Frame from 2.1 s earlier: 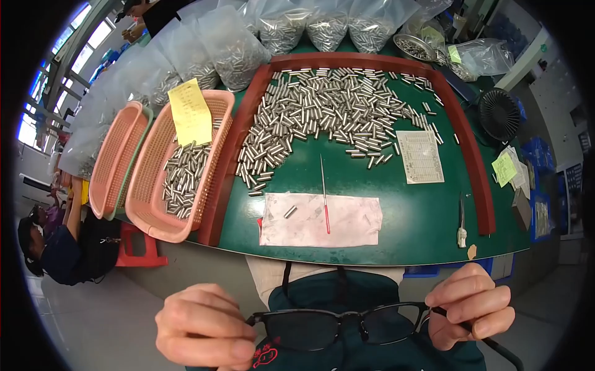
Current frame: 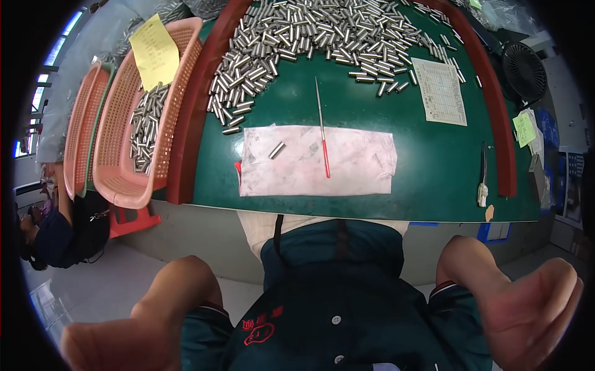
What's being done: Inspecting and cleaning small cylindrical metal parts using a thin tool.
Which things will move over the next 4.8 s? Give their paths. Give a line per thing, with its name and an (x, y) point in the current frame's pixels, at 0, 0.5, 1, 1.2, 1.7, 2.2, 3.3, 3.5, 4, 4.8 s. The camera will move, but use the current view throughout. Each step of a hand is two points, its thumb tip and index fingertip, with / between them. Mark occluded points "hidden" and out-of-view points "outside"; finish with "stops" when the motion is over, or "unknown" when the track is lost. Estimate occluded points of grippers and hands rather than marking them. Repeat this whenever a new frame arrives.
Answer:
thin metal file with red handle: (322, 128) (322, 128) (322, 128) (319, 124) (361, 127) (444, 15) (418, 60) (419, 63) (419, 66) (428, 73)
small metal cylinder: (276, 150) (276, 150) (276, 150) (276, 146) (279, 147) hidden (341, 59) (342, 60) (343, 62) (350, 69)

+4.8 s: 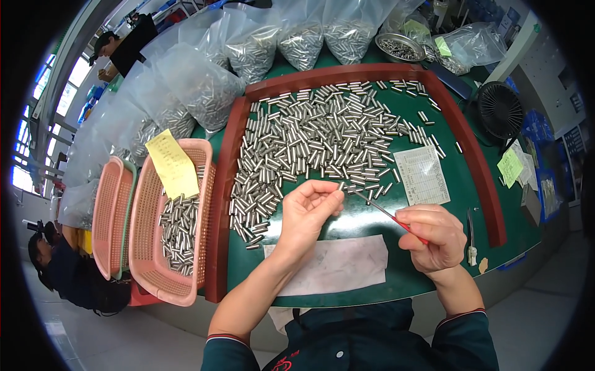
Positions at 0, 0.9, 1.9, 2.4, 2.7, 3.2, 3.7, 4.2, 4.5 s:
thin metal file with red handle: (390, 215) (392, 217) (391, 211) (390, 220) (382, 214) (410, 217) (411, 216) (398, 220) (394, 217)
left hand: (338, 195)/(338, 189) (342, 198)/(339, 190) (332, 189)/(342, 187) (336, 192)/(343, 190) (330, 189)/(337, 183) (334, 192)/(337, 183) (338, 194)/(346, 191) stops
right hand: (392, 241)/(409, 224) (396, 228)/(407, 225) (400, 230)/(411, 226) (385, 236)/(404, 230) (381, 238)/(394, 228) (426, 234)/(434, 224) (423, 231)/(429, 221) (407, 233)/(419, 230) (406, 238)/(417, 239)

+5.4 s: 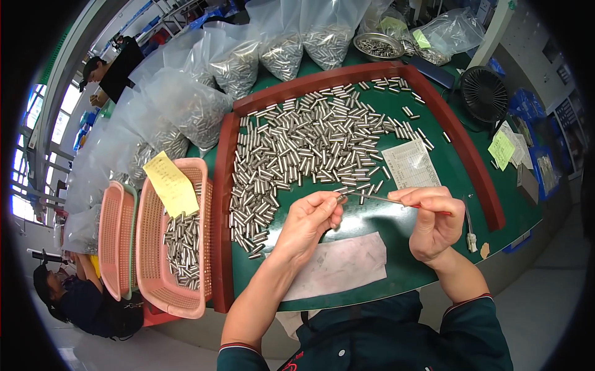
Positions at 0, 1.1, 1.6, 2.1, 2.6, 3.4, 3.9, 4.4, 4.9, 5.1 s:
thin metal file with red handle: (400, 202) (378, 213) (374, 214) (389, 203) (389, 202) (366, 219) (362, 227) (374, 214) stops
small metal cylinder: (340, 198) (338, 195) (336, 196) (335, 195) (337, 195) (326, 195) (324, 204) stops
left hand: (333, 198)/(340, 199) (330, 197)/(336, 195) (328, 196)/(337, 199) (328, 195)/(335, 196) (329, 196)/(337, 197) (317, 196)/(322, 195) (316, 204)/(318, 203) (312, 202)/(318, 200) (315, 203)/(321, 203) (316, 202)/(321, 204)
right hand: (415, 208)/(420, 201) (393, 223)/(404, 226) (386, 227)/(396, 231) (410, 209)/(414, 205) (407, 205)/(412, 203) (368, 228)/(371, 223) (359, 249)/(366, 237) (384, 228)/(385, 218) (381, 228)/(382, 218) (380, 225)/(381, 217)

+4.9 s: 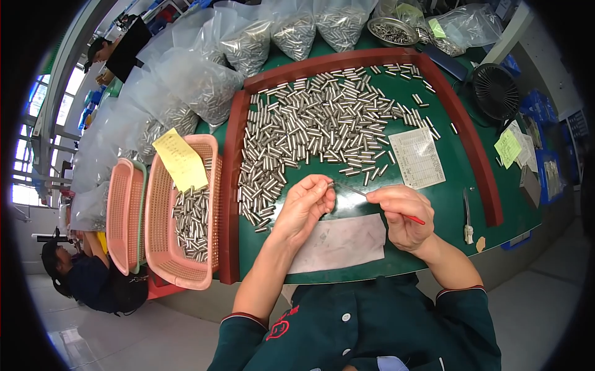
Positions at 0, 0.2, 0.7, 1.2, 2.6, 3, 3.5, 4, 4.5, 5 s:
thin metal file with red handle: (376, 199) (374, 198) (385, 197) (385, 192) (387, 193) (385, 197) (368, 210) (374, 208) (365, 211) (373, 214)
left hand: (320, 182)/(327, 183) (322, 181)/(327, 184) (321, 182)/(330, 189) (323, 183)/(329, 187) (320, 177)/(333, 198) (320, 177)/(332, 198) (319, 177)/(325, 199) (320, 177)/(326, 197) (326, 182)/(329, 198) (330, 183)/(333, 188)
right hand: (381, 212)/(383, 203) (381, 209)/(382, 201) (372, 195)/(377, 191) (374, 190)/(378, 189) (379, 192)/(382, 188) (371, 195)/(379, 192) (363, 210)/(367, 208) (360, 208)/(368, 206) (357, 216)/(356, 211) (361, 217)/(362, 211)

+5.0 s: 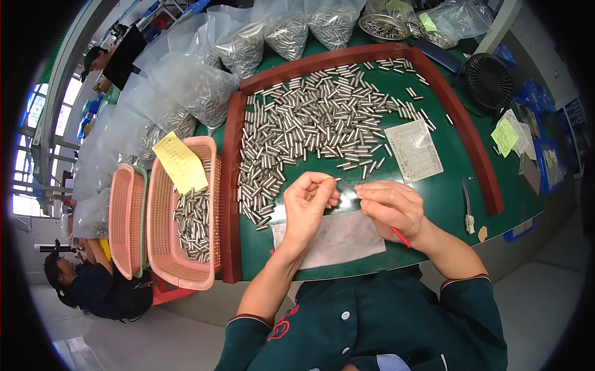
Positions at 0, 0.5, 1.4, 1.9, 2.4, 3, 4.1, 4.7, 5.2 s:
thin metal file with red handle: (372, 206) (368, 206) (378, 193) (374, 194) (363, 202) (357, 207) (386, 197) (379, 200) (371, 196)
small metal cylinder: (337, 180) (330, 177) (328, 178) (329, 179) (328, 175) (320, 174) (326, 184) (300, 234) (283, 266)
left hand: (328, 178)/(331, 183) (319, 176)/(321, 182) (316, 173)/(325, 184) (319, 174)/(324, 185) (318, 175)/(322, 181) (307, 173)/(314, 171) (317, 187)/(315, 178) (307, 243)/(302, 241) (271, 266)/(278, 264)
right hand: (360, 209)/(360, 203) (358, 204)/(361, 203) (364, 193)/(368, 190) (359, 194)/(363, 190) (356, 207)/(352, 200) (351, 213)/(345, 213) (371, 191)/(372, 191) (366, 196)/(364, 195) (370, 196)/(366, 194)

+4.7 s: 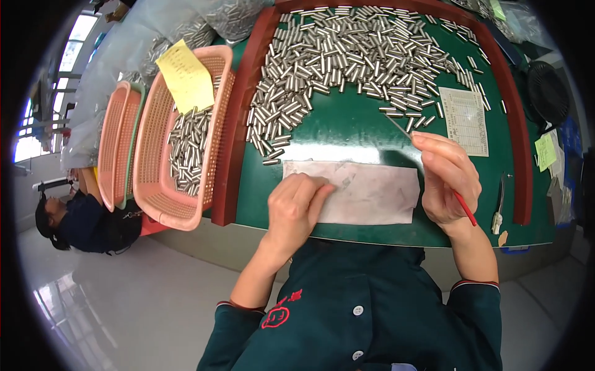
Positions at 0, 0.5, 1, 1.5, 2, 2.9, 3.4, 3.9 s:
small metal cylinder: (321, 181) (289, 216) (286, 235) (287, 238) (274, 209) (272, 199) (281, 203) (292, 193)
left hand: (325, 194)/(320, 190) (274, 214)/(284, 212) (275, 226)/(283, 235) (276, 228)/(283, 238) (263, 209)/(273, 205) (260, 203)/(269, 200) (271, 206)/(275, 198) (295, 197)/(290, 191)
right hand: (416, 156)/(421, 152) (421, 157)/(422, 152) (427, 157)/(426, 149) stops

